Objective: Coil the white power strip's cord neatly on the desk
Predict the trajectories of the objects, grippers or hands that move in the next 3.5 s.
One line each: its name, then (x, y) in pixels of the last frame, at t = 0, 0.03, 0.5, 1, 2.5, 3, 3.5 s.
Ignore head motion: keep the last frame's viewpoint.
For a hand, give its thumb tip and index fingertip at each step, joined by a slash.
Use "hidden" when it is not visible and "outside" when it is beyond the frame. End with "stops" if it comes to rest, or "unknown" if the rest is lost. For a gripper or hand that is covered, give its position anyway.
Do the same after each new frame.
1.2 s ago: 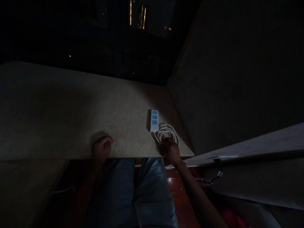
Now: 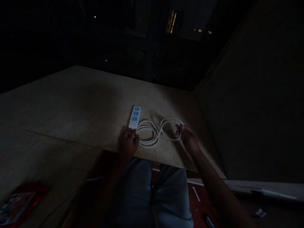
white power strip with cord: (135, 118) (135, 118) (128, 118) (117, 115) (111, 113) stops
left hand: (138, 135)/(137, 130) (138, 136)/(136, 130) (116, 132)/(117, 128) (132, 138)/(130, 137) (110, 129)/(111, 130) (141, 126)/(141, 119) (149, 119)/(152, 119)
right hand: (182, 127)/(177, 128) (187, 125)/(182, 126) (211, 125)/(211, 129) (180, 127)/(179, 118) unknown

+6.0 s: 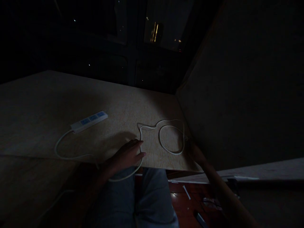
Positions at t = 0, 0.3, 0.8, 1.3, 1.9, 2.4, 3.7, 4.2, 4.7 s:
left hand: (144, 154)/(145, 146) (145, 146)/(144, 142) (145, 140)/(143, 138) (148, 143)/(149, 144) (144, 141)/(148, 142) (144, 141)/(148, 138) (136, 133)/(138, 134) (112, 119)/(113, 123) (108, 114)/(108, 110)

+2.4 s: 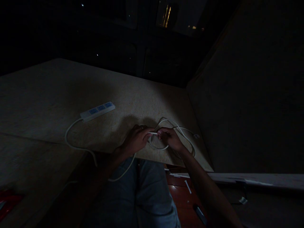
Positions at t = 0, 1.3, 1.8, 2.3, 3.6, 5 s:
left hand: (151, 135)/(155, 132) (142, 126)/(145, 127) (120, 110)/(120, 114) (115, 104)/(116, 101) (144, 111)/(144, 111) (158, 131)/(158, 128)
right hand: (157, 131)/(159, 138) (160, 131)/(155, 129) (193, 137)/(186, 130) (188, 131)/(188, 129) (208, 139)/(211, 137) (220, 144)/(206, 139)

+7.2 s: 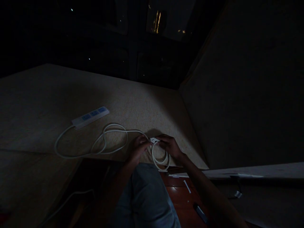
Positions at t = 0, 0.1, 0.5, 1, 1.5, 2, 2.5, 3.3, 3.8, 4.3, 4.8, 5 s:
white power strip with cord: (91, 117) (91, 117) (92, 118) (91, 118) (91, 118) (90, 117) (91, 118) (89, 119) (89, 118) (86, 116) stops
left hand: (152, 142)/(148, 139) (152, 141)/(148, 140) (155, 140)/(155, 140) (148, 133)/(150, 134) (153, 141)/(155, 140) (149, 142)/(151, 144) (126, 141)/(130, 141) (138, 145)/(137, 144) (122, 169)/(122, 164) (106, 152)/(108, 151) (87, 130)/(86, 132) (89, 126)/(87, 128)
right hand: (157, 143)/(153, 139) (158, 144)/(153, 140) (158, 143)/(151, 143) (180, 145)/(176, 140) (168, 139)/(163, 136) (172, 136)/(165, 133) (184, 138)/(175, 134) (183, 137)/(174, 134) (185, 126)/(182, 124) (201, 118)/(192, 118) (223, 114)/(210, 111) (208, 117)/(197, 115)

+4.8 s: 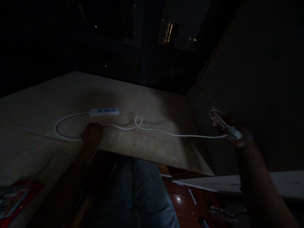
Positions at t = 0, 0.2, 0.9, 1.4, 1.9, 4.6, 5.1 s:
left hand: (103, 126)/(102, 128) (105, 123)/(103, 124) (156, 136)/(153, 122) (163, 129)/(162, 133) (157, 127)/(153, 133) (152, 130)/(157, 135) (160, 136)/(161, 135)
right hand: (228, 119)/(215, 115) (212, 121)/(202, 119) (166, 131)/(164, 142) (167, 125)/(166, 137) (172, 142)/(167, 132) (172, 137)/(169, 136) (177, 133)/(173, 134)

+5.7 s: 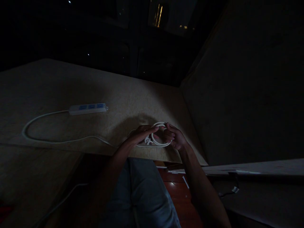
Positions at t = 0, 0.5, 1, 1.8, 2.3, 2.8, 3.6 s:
left hand: (158, 129)/(157, 132) (153, 116)/(155, 124) (139, 123)/(144, 130) (148, 148)/(147, 141) (146, 147)/(148, 151) unknown
right hand: (166, 125)/(164, 128) (164, 120)/(160, 123) (156, 131)/(151, 133) (167, 127)/(168, 130) (169, 131)/(170, 134) (162, 134)/(162, 136) (159, 129)/(159, 128)

